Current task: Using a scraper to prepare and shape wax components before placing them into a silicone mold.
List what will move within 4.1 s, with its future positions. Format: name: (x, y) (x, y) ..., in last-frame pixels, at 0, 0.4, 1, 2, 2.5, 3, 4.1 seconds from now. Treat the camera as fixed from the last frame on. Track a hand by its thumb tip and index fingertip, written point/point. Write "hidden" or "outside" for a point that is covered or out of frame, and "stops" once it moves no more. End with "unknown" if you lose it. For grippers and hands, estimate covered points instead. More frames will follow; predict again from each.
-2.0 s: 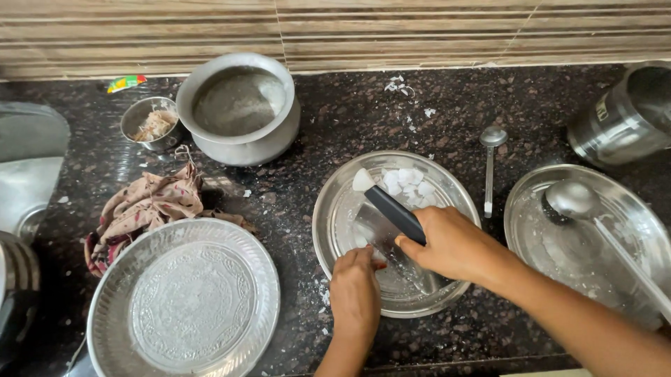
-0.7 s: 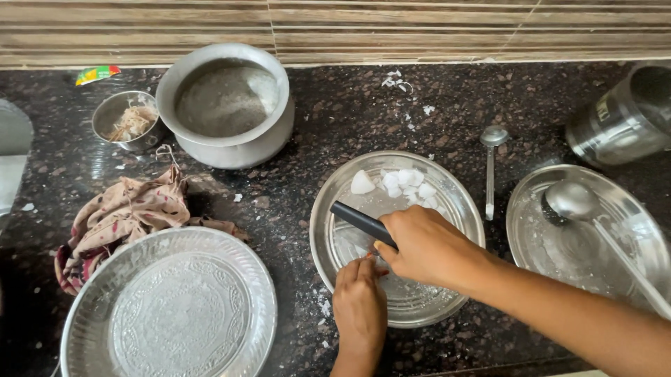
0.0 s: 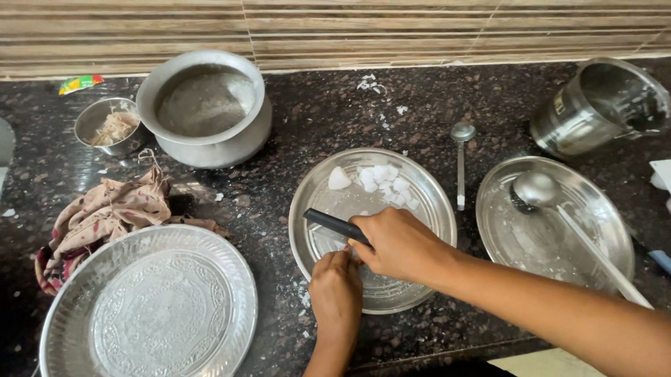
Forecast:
steel scraper with black handle: (341, 230) (325, 238) (396, 221) (360, 231) (454, 217) (473, 218) (498, 215)
chopped white wax pieces: (385, 183) (385, 183) (385, 183) (385, 183) (385, 183) (385, 183) (387, 208)
left hand: (348, 261)/(348, 253) (348, 262)/(346, 260) (364, 261)/(348, 245) (354, 271)/(338, 256) (342, 248)/(342, 248) (380, 254)/(371, 234) (321, 261)/(296, 261)
right hand: (355, 246)/(364, 241) (351, 246)/(353, 245) (397, 239)/(412, 247) (374, 247)/(380, 244) (461, 215)/(471, 209) (480, 221)/(489, 214) (504, 221)/(510, 211)

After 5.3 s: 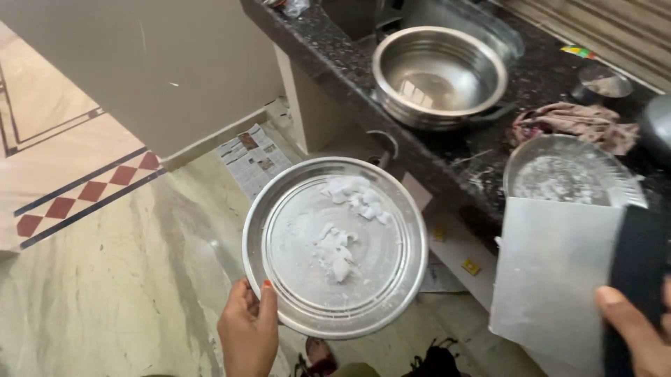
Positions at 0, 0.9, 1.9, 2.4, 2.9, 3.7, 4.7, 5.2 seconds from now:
steel scraper with black handle: (577, 283) (287, 224) (285, 214) (295, 201) (295, 195) (293, 198) (327, 193) (330, 189)
plain round steel plate: (335, 247) (290, 217) (287, 207) (290, 205) (288, 206) (290, 203) (292, 185) (292, 182)
chopped white wax pieces: (346, 222) (288, 202) (289, 188) (302, 186) (305, 184) (309, 176) hidden hidden
left hand: (272, 285)/(268, 278) (258, 232)/(256, 235) (259, 216)/(256, 220) (265, 211)/(261, 215) (265, 211)/(260, 217) (267, 209)/(261, 214) (275, 186)/(270, 189) (277, 177)/(271, 180)
right hand: (563, 291)/(570, 259) (297, 238)/(292, 224) (294, 226)/(289, 215) (299, 212)/(297, 201) (303, 204)/(299, 196) (301, 208)/(297, 200) (327, 191)/(334, 194) (326, 189)/(334, 191)

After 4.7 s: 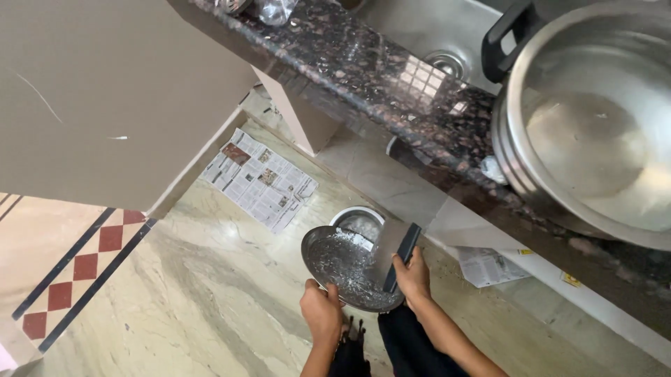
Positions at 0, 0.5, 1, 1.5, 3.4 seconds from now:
plain round steel plate: (350, 268) (349, 264) (351, 262) (350, 263) outside
left hand: (332, 282)/(325, 287) (330, 270)/(323, 275) (331, 265)/(324, 267) (329, 263)/(323, 266) outside
right hand: (395, 254)/(402, 252) (396, 256)/(404, 252) (393, 256)/(400, 251) (392, 260)/(405, 256) outside

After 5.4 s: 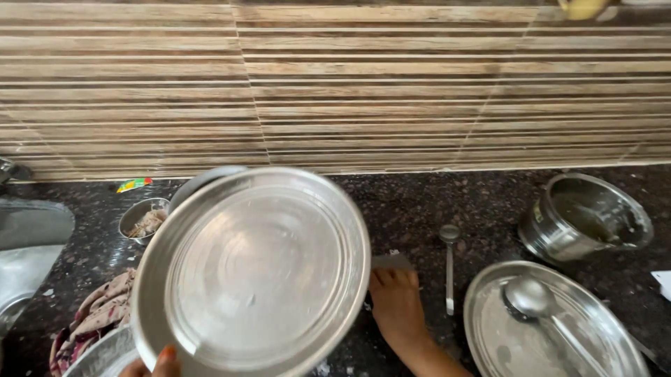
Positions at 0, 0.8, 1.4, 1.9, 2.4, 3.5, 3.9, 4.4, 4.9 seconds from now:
steel scraper with black handle: (390, 262) (381, 251) (399, 275) (389, 275) (369, 306) (332, 312) (374, 339) (421, 324) (339, 308)
plain round steel plate: (252, 274) (361, 207) (362, 202) (354, 182) (362, 196) (345, 189) (365, 226) (356, 219) (356, 219)
left hand: (173, 339)/(174, 335) (321, 224)/(322, 231) (322, 222)/(324, 228) (302, 214)/(309, 220) (314, 217)/(317, 223) (289, 219)/(293, 223) (325, 245)/(322, 248) (294, 280)/(290, 263) outside
right hand: (378, 291)/(369, 275) (411, 265)/(393, 249) (431, 289)/(422, 270) (402, 254)/(403, 234) (383, 284)/(380, 261) (343, 288)/(333, 264) (383, 316)/(381, 285) (436, 314)/(437, 280) (347, 291)/(336, 262)

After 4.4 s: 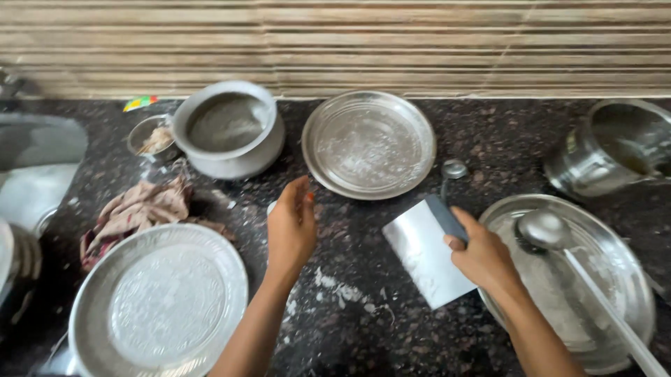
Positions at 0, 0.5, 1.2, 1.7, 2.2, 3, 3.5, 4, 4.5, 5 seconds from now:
steel scraper with black handle: (432, 251) (350, 231) (287, 273) (317, 286) (317, 284) (352, 249) (60, 214) (69, 211) (136, 265) (151, 243)
embossed silver plate: (159, 302) (159, 302) (165, 309) (142, 329) (205, 129) (209, 122) stops
pink patterned cloth: (138, 212) (138, 212) (138, 212) (138, 212) (138, 212) (87, 210) outside outside outside outside
left hand: (304, 200)/(301, 183) (219, 339)/(216, 320) (126, 338)/(57, 357) outside (164, 154)/(164, 152) (68, 248)/(37, 229) outside outside outside outside
right hand: (448, 242)/(454, 209) (359, 215)/(349, 186) (304, 260)/(268, 245) (354, 271)/(308, 267) (360, 282)/(319, 257) (379, 257)/(368, 238) (79, 214)/(61, 198) (94, 203)/(65, 205) (170, 240)/(135, 249) (184, 236)/(153, 240)

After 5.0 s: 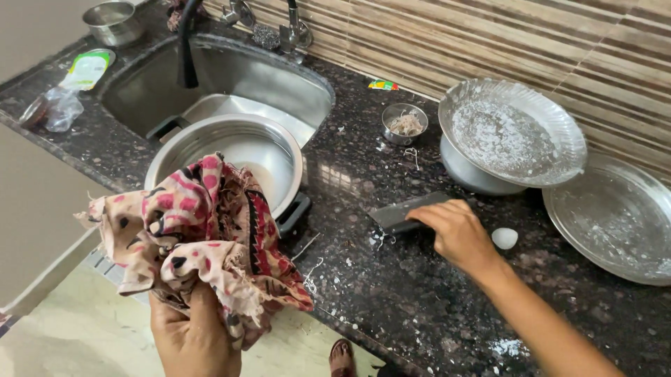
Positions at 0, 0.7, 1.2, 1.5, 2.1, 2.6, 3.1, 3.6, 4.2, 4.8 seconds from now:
steel scraper with black handle: (407, 214) (374, 264) (370, 280) (420, 313) (473, 337) (419, 291) (448, 223) (510, 327) (455, 293) (481, 330)
pink patterned cloth: (201, 241) (243, 238) (242, 253) (257, 256) (337, 234) (363, 184) (381, 188) (381, 188) (346, 160) (367, 174)
left hand: (203, 276)/(187, 250) (244, 274)/(224, 244) (245, 282)/(226, 250) (260, 280)/(239, 246) (332, 261)/(316, 217) (380, 193)/(370, 165) (378, 245)/(365, 218) (415, 284)/(408, 244) (362, 191)/(365, 160) (418, 292)/(412, 276)
right hand: (439, 222)/(413, 213) (395, 265)/(374, 268) (390, 281)/(370, 286) (448, 314)/(423, 322) (515, 349)/(478, 351) (446, 299)/(423, 303) (476, 229)/(452, 230) (537, 340)/(516, 339) (481, 304)/(462, 305) (494, 350)/(475, 350)

